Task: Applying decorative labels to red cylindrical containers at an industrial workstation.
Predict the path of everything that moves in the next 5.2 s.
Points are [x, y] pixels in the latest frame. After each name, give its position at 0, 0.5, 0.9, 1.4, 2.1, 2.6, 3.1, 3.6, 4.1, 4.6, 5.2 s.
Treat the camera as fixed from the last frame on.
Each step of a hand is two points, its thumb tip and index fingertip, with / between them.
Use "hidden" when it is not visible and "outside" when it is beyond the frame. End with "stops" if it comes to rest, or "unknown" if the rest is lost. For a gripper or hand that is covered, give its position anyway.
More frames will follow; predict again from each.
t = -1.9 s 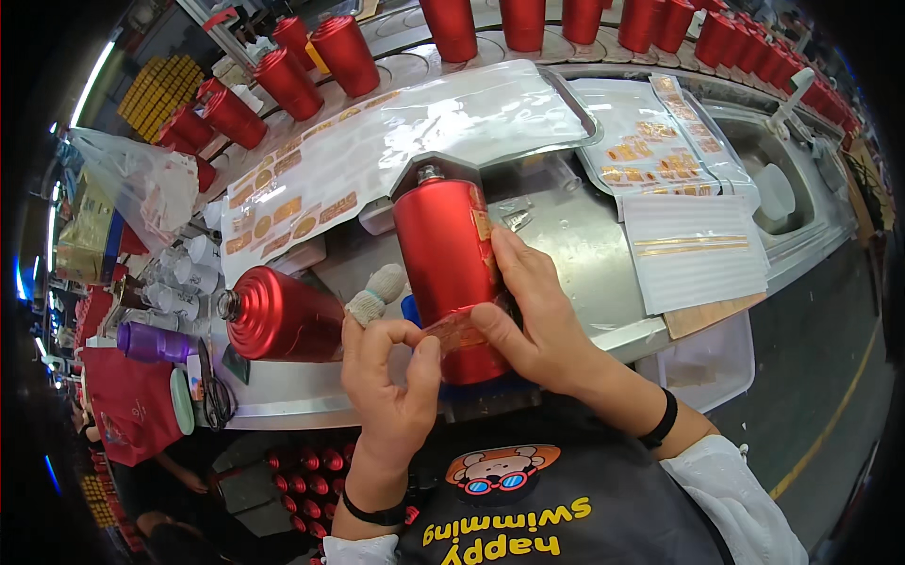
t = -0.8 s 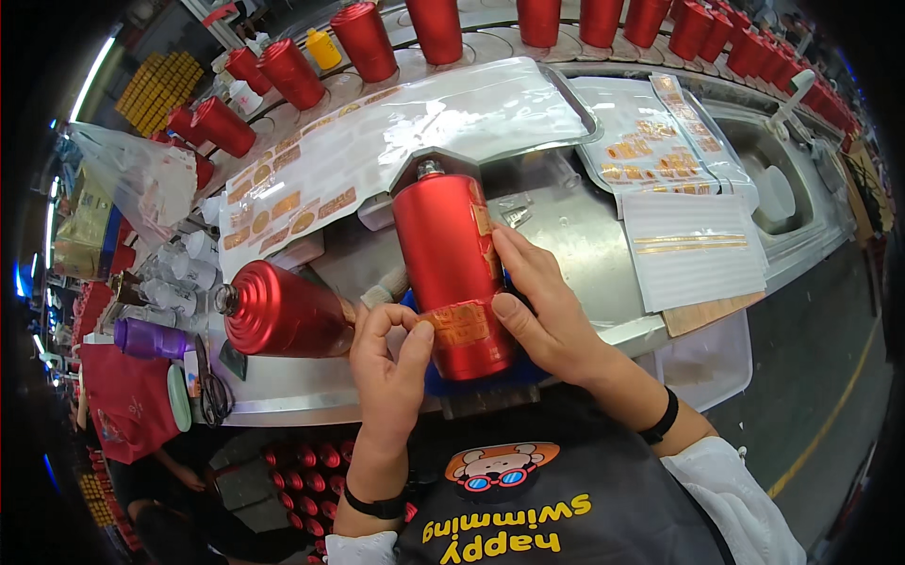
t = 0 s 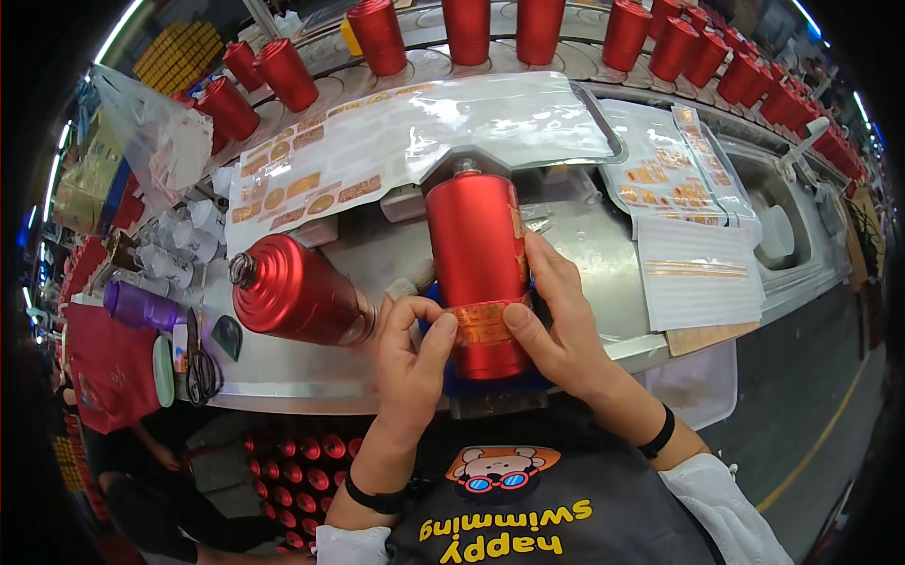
gold band label with medallion: [482, 323] [488, 319] [506, 320] [488, 320] [489, 318] [483, 318] [479, 316] [502, 313] [471, 316] [475, 317] [486, 312]
dark green scraper: hidden hidden hidden hidden [571, 308] [506, 291] [547, 320] [523, 362] [533, 394] [581, 327] [570, 298]
left hand: [448, 320]/[444, 328] [445, 319]/[444, 320] [518, 372]/[476, 312] [434, 313]/[418, 271] [507, 365]/[437, 299] [500, 365]/[429, 301] [515, 390]/[485, 331] [470, 374]/[457, 337] [473, 369]/[420, 307] [491, 369]/[429, 304] [464, 373]/[483, 343]
right hand: [504, 314]/[532, 239] [509, 312]/[536, 237] [510, 313]/[537, 235] [509, 312]/[537, 234] [551, 311]/[555, 257] [519, 292]/[519, 267] [548, 301]/[544, 291] [549, 387]/[536, 374] [552, 393]/[543, 376] [576, 333]/[574, 309] [569, 307]/[560, 266]

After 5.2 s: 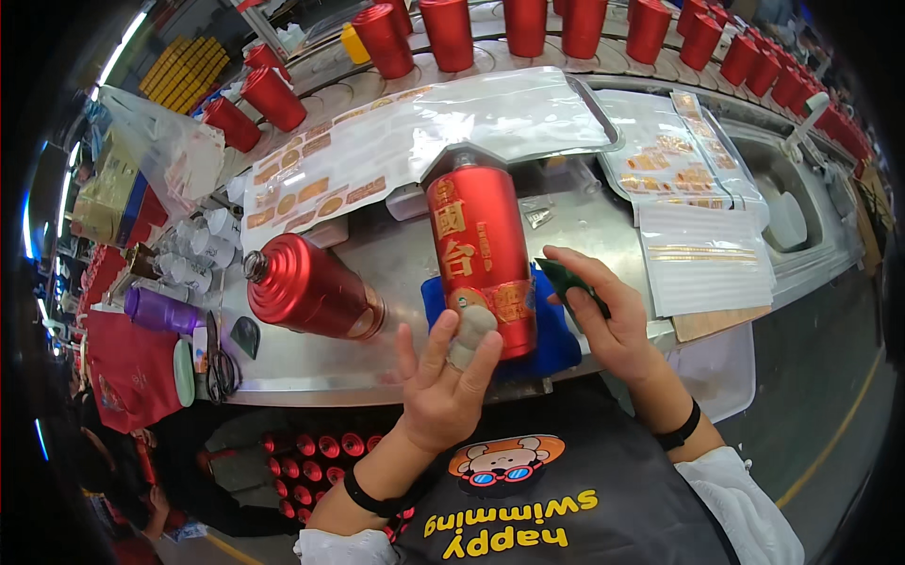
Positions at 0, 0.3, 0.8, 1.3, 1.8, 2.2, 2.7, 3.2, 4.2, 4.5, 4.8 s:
dark green scraper: [568, 285] [573, 279] [574, 257] [553, 258] [562, 258] [553, 264] [574, 253] [580, 295] [571, 296] [560, 296] [559, 295]
left hand: [469, 363]/[484, 331] [493, 355]/[467, 299] [474, 360]/[458, 308] [489, 361]/[459, 308] [489, 364]/[450, 306] [495, 365]/[457, 308] [493, 355]/[458, 300] [466, 331]/[436, 280] [490, 299]/[439, 244] [499, 330]/[435, 257] [512, 366]/[441, 284]
right hand: [569, 295]/[556, 254] [577, 288]/[558, 256] [578, 286]/[554, 262] [546, 300]/[523, 280] [551, 295]/[535, 279] [541, 297]/[530, 285] [552, 283]/[548, 272] [543, 303]/[551, 298] [543, 297]/[547, 297] [533, 301]/[538, 299] [530, 302]/[535, 299]

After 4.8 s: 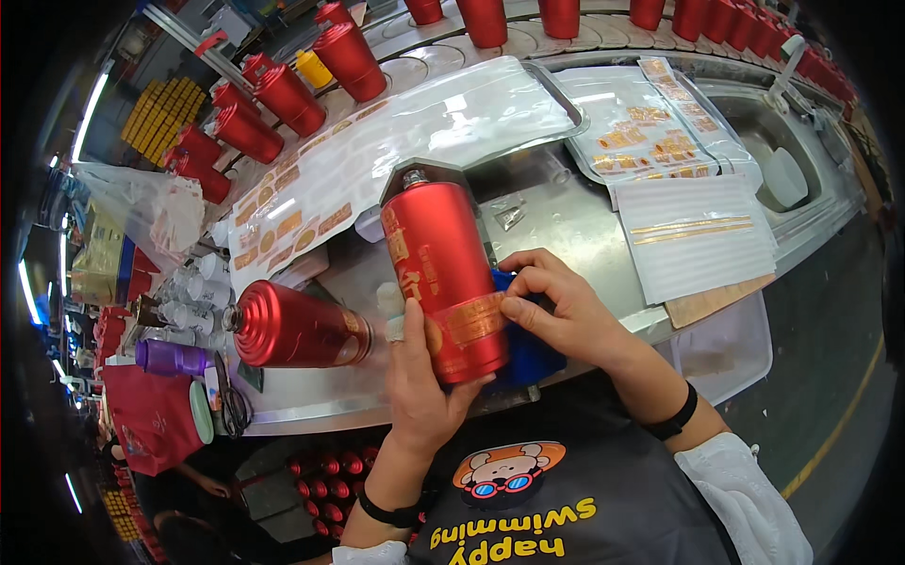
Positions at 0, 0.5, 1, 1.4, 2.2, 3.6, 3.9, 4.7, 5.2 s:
gold band label with medallion: [465, 321] [468, 320] [472, 320] [471, 319] [461, 319] [442, 328] [451, 323] [447, 322] [465, 315]
dark green scraper: [537, 298] [550, 283] [535, 294] [516, 308] [507, 343] [485, 327] [521, 249] [501, 307] [484, 272]
left hand: [498, 376]/[412, 305] [493, 366]/[421, 309] [481, 369]/[446, 327] [477, 366]/[443, 325] [456, 378]/[430, 353] [470, 372]/[397, 322] [470, 367]/[395, 320] [476, 386]/[484, 363] [479, 371]/[401, 317]
right hand: [506, 310]/[514, 305] [527, 309]/[518, 271] [522, 343]/[508, 292] [516, 293]/[520, 272] [515, 351]/[504, 324] [493, 302]/[491, 283] [505, 286]/[498, 263] [515, 325]/[506, 303] [487, 291]/[489, 269]

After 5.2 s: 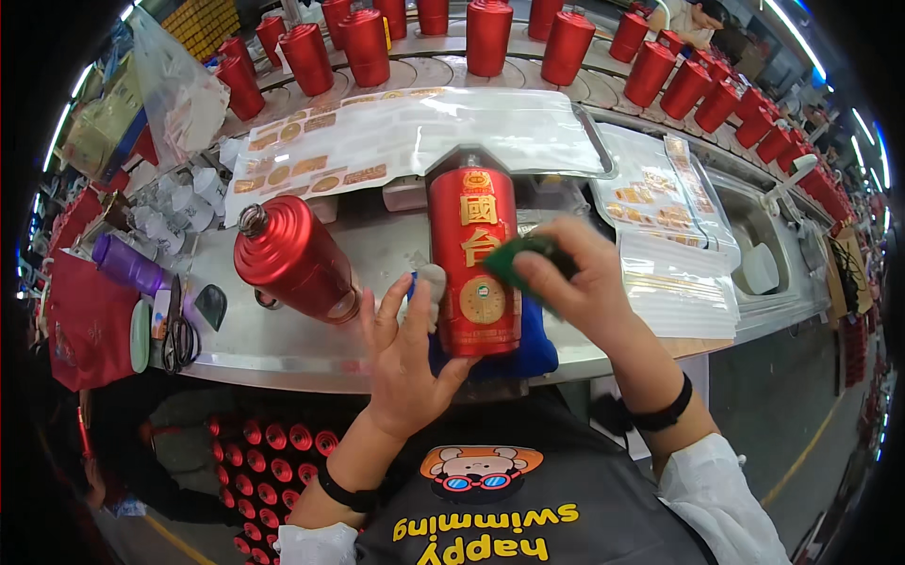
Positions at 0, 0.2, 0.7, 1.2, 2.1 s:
dark green scraper: [520, 263] [531, 256] [537, 262] [521, 298] [518, 301]
left hand: [478, 358]/[421, 285] [477, 353]/[428, 284] [482, 349]/[430, 277] [487, 355]/[432, 277] [494, 346]/[448, 273]
right hand: [518, 280]/[525, 261] [526, 276]/[531, 258] [522, 287]/[520, 263] [520, 331]/[519, 306] [515, 338]/[509, 311]

